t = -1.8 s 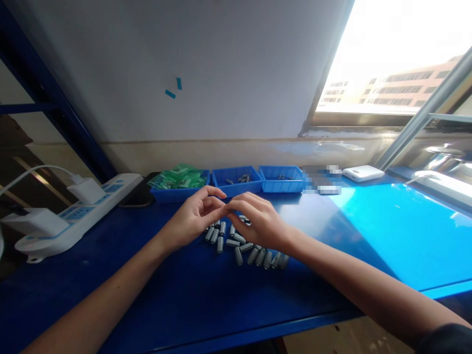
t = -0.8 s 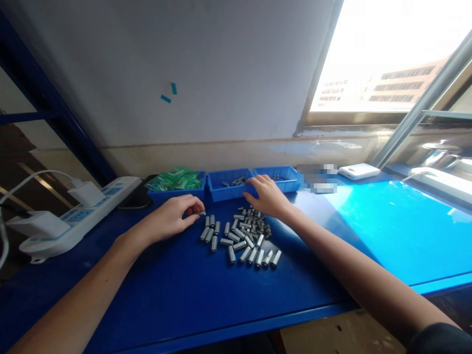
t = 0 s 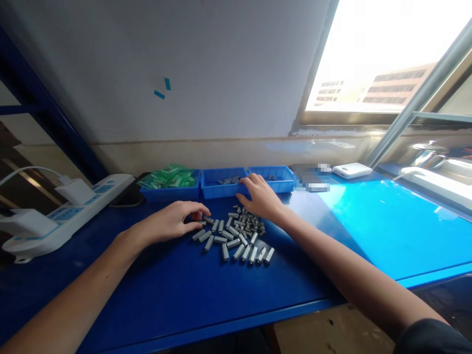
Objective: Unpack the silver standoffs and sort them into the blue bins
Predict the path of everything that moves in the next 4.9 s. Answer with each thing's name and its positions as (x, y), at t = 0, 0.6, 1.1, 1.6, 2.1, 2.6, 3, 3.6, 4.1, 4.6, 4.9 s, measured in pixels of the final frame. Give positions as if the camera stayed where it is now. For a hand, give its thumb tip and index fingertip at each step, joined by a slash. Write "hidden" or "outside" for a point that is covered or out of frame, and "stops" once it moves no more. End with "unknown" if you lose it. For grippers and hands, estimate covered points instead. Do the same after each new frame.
silver hex standoff: (202, 223) (223, 180) hidden hidden hidden hidden hidden hidden hidden hidden hidden
silver hex standoff: (209, 220) (209, 220) (214, 207) hidden hidden hidden hidden hidden hidden hidden hidden
silver hex standoff: (215, 225) (215, 225) (215, 225) (213, 220) (228, 168) hidden hidden hidden hidden hidden hidden
silver hex standoff: (198, 235) (198, 235) (198, 235) (197, 235) (196, 235) (205, 216) hidden hidden hidden hidden hidden
silver hex standoff: (204, 237) (204, 237) (204, 237) (204, 237) (204, 237) (204, 237) (208, 234) (224, 175) hidden hidden hidden
silver hex standoff: (209, 243) (209, 243) (209, 243) (209, 243) (209, 243) (209, 243) (209, 243) (209, 243) (212, 219) hidden hidden
silver hex standoff: (220, 240) (220, 240) (220, 240) (220, 240) (220, 240) (220, 240) (220, 240) (220, 240) (220, 240) (222, 241) (214, 219)
left hand: (206, 223)/(211, 217) (209, 205)/(212, 197) (213, 205)/(214, 208) (215, 219)/(213, 218) (204, 226)/(202, 219) (205, 219)/(202, 218) (203, 239)/(202, 233) (209, 223)/(207, 216) (210, 221)/(206, 222) (216, 246)/(218, 239) (215, 222)/(213, 223)
right hand: (239, 194)/(239, 185) (225, 187)/(224, 181) (215, 211)/(217, 204) (224, 205)/(225, 197) (228, 178)/(235, 178) (208, 223)/(211, 217) (232, 182)/(236, 176) (219, 185)/(226, 185) (217, 224)/(217, 212) (237, 177)/(240, 168) (218, 227)/(220, 219)

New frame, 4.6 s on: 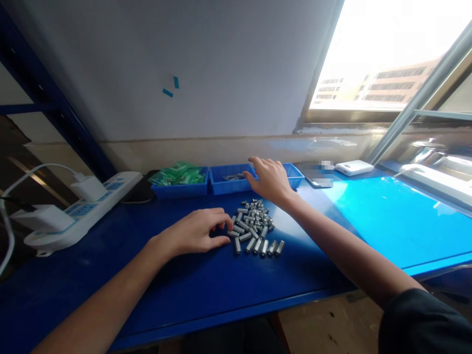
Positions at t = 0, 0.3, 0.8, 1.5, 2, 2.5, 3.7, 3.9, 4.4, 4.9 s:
silver hex standoff: (233, 234) (225, 213) (245, 160) hidden hidden hidden hidden hidden hidden hidden
silver hex standoff: hidden hidden (232, 221) (238, 170) hidden hidden hidden hidden hidden hidden
silver hex standoff: hidden hidden hidden hidden hidden hidden (231, 207) (229, 188) hidden hidden
left hand: (228, 239)/(228, 233) (226, 215)/(224, 217) (235, 226)/(231, 215) (232, 214)/(234, 210) (229, 210)/(227, 211) (238, 232)/(245, 226) (228, 210)/(226, 212) (228, 201)/(228, 198) (232, 208)/(232, 209) (237, 215)/(240, 216)
right hand: (246, 173)/(248, 164) (230, 220)/(230, 213) (246, 165)/(249, 163) (238, 179)/(245, 183) (226, 216)/(228, 210) (240, 188)/(253, 199) (234, 213)/(230, 207) (232, 190)/(234, 185) (240, 214)/(237, 212) (244, 214)/(244, 214)

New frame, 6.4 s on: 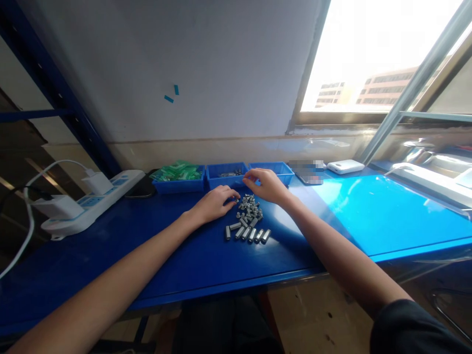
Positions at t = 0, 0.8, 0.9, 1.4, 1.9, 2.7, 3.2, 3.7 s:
small silver screw: hidden (238, 195) (239, 192) (247, 175) (255, 156) hidden hidden hidden
left hand: (235, 202)/(239, 199) (235, 201)/(240, 193) (236, 202)/(240, 197) (234, 203)/(237, 198) (239, 209)/(243, 206) (236, 183)/(236, 192) (241, 204)/(245, 205) (237, 218)/(238, 216)
right hand: (243, 180)/(242, 181) (264, 167)/(268, 162) (262, 171)/(267, 165) (240, 194)/(241, 193) (255, 161)/(257, 158) (241, 184)/(238, 184) unknown

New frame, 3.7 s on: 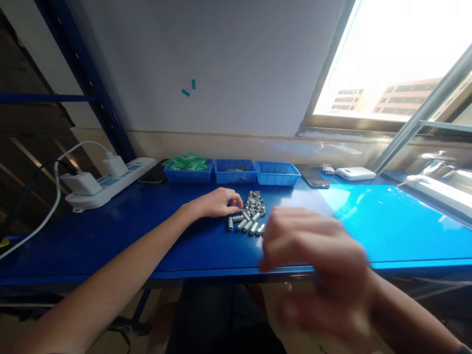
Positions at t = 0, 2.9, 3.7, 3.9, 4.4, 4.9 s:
small silver screw: hidden hidden hidden (243, 182) (270, 169) hidden
left hand: (240, 211)/(242, 210) (244, 185)/(239, 189) (246, 200)/(245, 201) (245, 182)/(243, 186) (251, 200)/(256, 198) (251, 181)/(249, 187)

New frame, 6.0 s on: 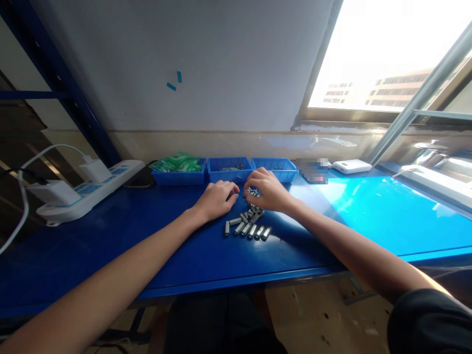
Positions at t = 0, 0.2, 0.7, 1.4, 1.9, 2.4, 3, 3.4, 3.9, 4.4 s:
left hand: (237, 195)/(239, 194) (242, 197)/(250, 191) (235, 197)/(237, 196) (242, 194)/(247, 190) (238, 195)/(240, 191) (245, 188)/(242, 185) (246, 197)/(245, 197) (245, 184)/(244, 184) (248, 201)/(252, 200) (248, 178)/(245, 183)
right hand: (248, 192)/(247, 190) (272, 159)/(269, 155) (240, 199)/(240, 194) (269, 165)/(269, 162) (251, 183)/(253, 190) (243, 184)/(246, 191) (285, 151)/(280, 151) (246, 180)/(248, 191) (281, 156)/(280, 153) (244, 185)/(241, 181)

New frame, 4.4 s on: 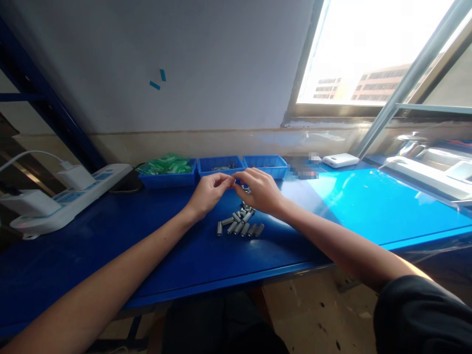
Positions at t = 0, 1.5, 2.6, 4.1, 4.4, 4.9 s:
left hand: (237, 177)/(236, 183) (239, 199)/(240, 202) (237, 198)/(238, 200) (235, 179)/(234, 175) (247, 210)/(247, 208) (234, 202)/(233, 204)
right hand: (234, 185)/(232, 181) (252, 174)/(251, 169) (261, 160)/(260, 156) (237, 178)/(236, 180) (263, 161)/(262, 157) (240, 203)/(233, 196)

